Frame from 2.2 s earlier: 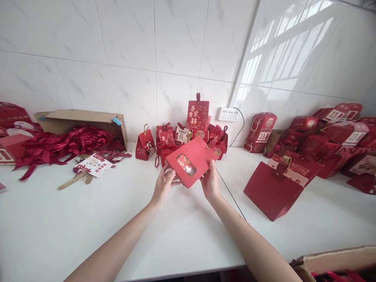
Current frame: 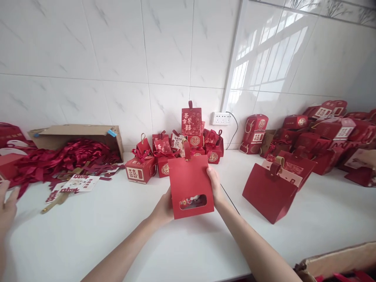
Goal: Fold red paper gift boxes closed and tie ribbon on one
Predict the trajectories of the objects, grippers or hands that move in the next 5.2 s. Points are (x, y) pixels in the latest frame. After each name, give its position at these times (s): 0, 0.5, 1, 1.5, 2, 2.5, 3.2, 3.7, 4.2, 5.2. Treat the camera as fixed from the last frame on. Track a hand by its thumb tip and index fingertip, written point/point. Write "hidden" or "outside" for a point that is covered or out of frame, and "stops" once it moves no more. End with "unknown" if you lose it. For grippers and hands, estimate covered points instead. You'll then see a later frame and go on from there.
red gift box with oval window: (191, 186) (191, 185) (188, 177) (192, 169) (190, 171) (190, 172) (180, 176) (187, 172) (190, 168) (190, 173)
right hand: (206, 165)/(199, 170) (207, 164)/(199, 168) (200, 166)/(192, 172) (214, 163)/(203, 163) (214, 164)/(205, 162) (213, 164)/(204, 162) (196, 170)/(191, 172) (206, 163)/(197, 164) (210, 163)/(202, 169) (210, 166)/(201, 164)

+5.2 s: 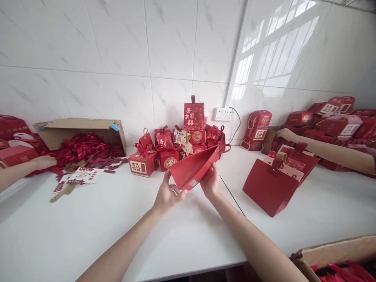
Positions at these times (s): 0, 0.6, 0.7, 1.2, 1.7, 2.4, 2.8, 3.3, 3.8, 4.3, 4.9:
red gift box with oval window: (193, 168) (193, 169) (191, 167) (188, 165) (188, 167) (193, 170) (186, 167) (181, 163) (186, 166) (196, 176) (198, 176)
left hand: (187, 190)/(176, 171) (186, 190)/(176, 171) (186, 189)/(177, 173) (182, 184)/(175, 174) (183, 183)/(177, 176) (183, 187)/(177, 176) (180, 184)/(173, 177) (179, 178)/(173, 177) (185, 189)/(183, 188) (195, 204)/(201, 198) (194, 204)/(198, 202)
right hand: (212, 161)/(203, 160) (212, 161)/(203, 162) (213, 161)/(204, 159) (211, 160)/(200, 156) (211, 159)/(199, 156) (209, 164)/(200, 164) (204, 160)/(201, 160) (298, 162)/(281, 134) (199, 142)/(197, 147) (205, 154)/(209, 157) (208, 152)/(212, 158)

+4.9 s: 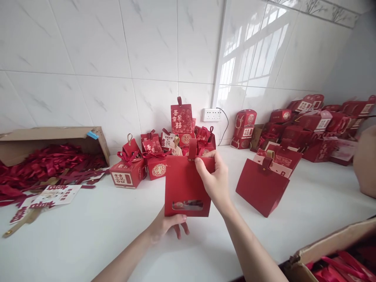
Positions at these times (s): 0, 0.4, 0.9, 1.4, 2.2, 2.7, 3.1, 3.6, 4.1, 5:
red gift box with oval window: (189, 185) (177, 172) (174, 177) (175, 178) (177, 177) (176, 176) (174, 174) (171, 172) (174, 170) (175, 175)
left hand: (187, 216)/(191, 213) (177, 199)/(183, 196) (175, 202)/(179, 200) (175, 201)/(178, 201) (177, 200)/(178, 197) (176, 198)/(176, 193) (174, 197)/(168, 191) (169, 193)/(154, 177) (166, 189)/(165, 186) (174, 198)/(157, 179)
right hand: (197, 158)/(202, 164) (190, 163)/(190, 153) (186, 167)/(185, 160) (186, 168)/(185, 161) (188, 168)/(188, 160) (189, 167)/(189, 159) (192, 168)/(187, 165) (188, 168)/(176, 171) (183, 173)/(181, 163) (189, 171)/(181, 174)

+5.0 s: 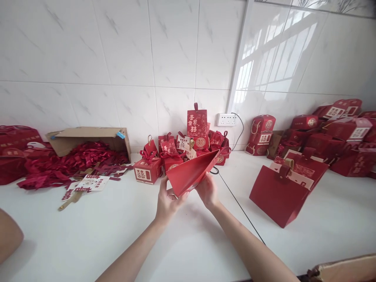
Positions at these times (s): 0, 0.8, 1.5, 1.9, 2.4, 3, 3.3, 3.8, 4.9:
red gift box with oval window: (191, 173) (184, 170) (183, 175) (183, 177) (183, 178) (183, 177) (183, 179) (186, 174) (185, 173)
left hand: (189, 194)/(175, 176) (185, 190)/(186, 189) (186, 198)/(191, 191) (186, 201)/(192, 199) (186, 201)/(192, 207) (186, 202)/(192, 210) (184, 202)/(191, 210) (185, 194)/(172, 177) (184, 193)/(179, 178)
right hand: (204, 170)/(196, 173) (199, 175)/(196, 163) (201, 180)/(199, 169) (204, 180)/(199, 171) (204, 179)/(199, 171) (204, 180)/(200, 171) (204, 180)/(199, 171) (205, 173)/(195, 173) (204, 175)/(198, 163)

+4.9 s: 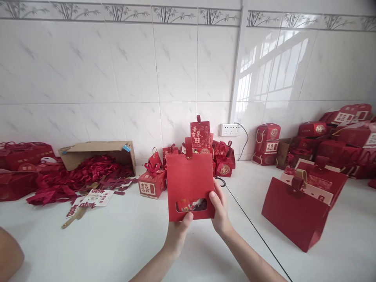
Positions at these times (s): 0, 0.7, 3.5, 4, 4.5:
red gift box with oval window: (190, 186) (196, 176) hidden hidden hidden
red gift box with oval window: (294, 213) (294, 213) (294, 213) (294, 213) (202, 235)

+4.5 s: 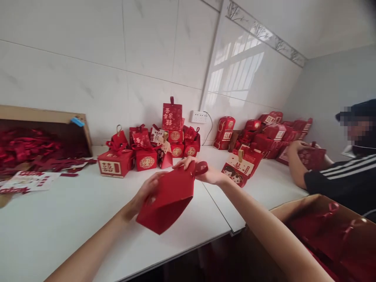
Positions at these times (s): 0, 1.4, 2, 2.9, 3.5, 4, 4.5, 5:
red gift box with oval window: (167, 199) (181, 188) (183, 188) (185, 189) (192, 168) (185, 173) (186, 172) (191, 174)
left hand: (162, 179)/(169, 178) (178, 165)/(181, 163) (179, 169)/(185, 162) (180, 174)/(175, 156) (187, 189)/(179, 165) (185, 177)/(176, 160) (186, 179)/(176, 164) (185, 190)/(177, 171)
right hand: (191, 174)/(188, 170) (186, 170)/(186, 165) (187, 170)/(188, 168) (193, 168)/(192, 169) (210, 157)/(206, 159) (191, 172)/(188, 175) unknown

